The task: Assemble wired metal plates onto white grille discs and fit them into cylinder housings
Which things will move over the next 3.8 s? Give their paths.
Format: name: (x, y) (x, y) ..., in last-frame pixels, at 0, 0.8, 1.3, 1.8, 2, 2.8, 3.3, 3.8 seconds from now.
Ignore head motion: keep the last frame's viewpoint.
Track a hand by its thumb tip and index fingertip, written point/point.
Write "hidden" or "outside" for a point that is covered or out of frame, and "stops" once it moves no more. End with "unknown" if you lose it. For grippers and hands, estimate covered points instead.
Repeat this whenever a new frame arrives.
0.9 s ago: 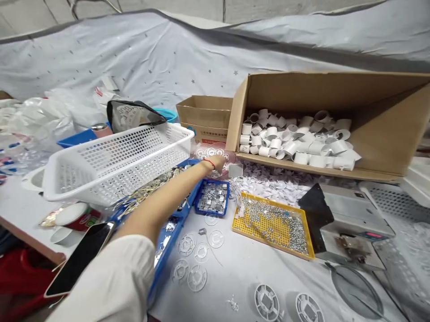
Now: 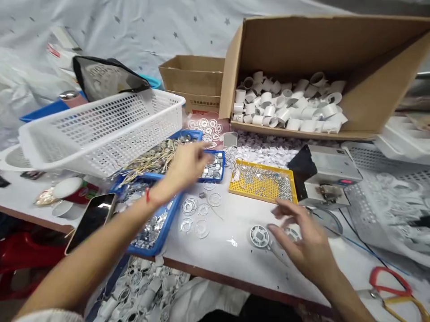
white grille disc: hidden (258, 231) (259, 232) (261, 242) (260, 239) (258, 231) (258, 231) hidden
wired metal plate: hidden hidden hidden hidden hidden (228, 154) (308, 212) (293, 228)
right hand: (270, 223)/(272, 206) (262, 233)/(263, 229) (261, 233)/(265, 231) (269, 234)/(264, 233) (270, 236)/(264, 233) (256, 209)/(258, 187) (304, 217)/(305, 209) (295, 233)/(294, 227)

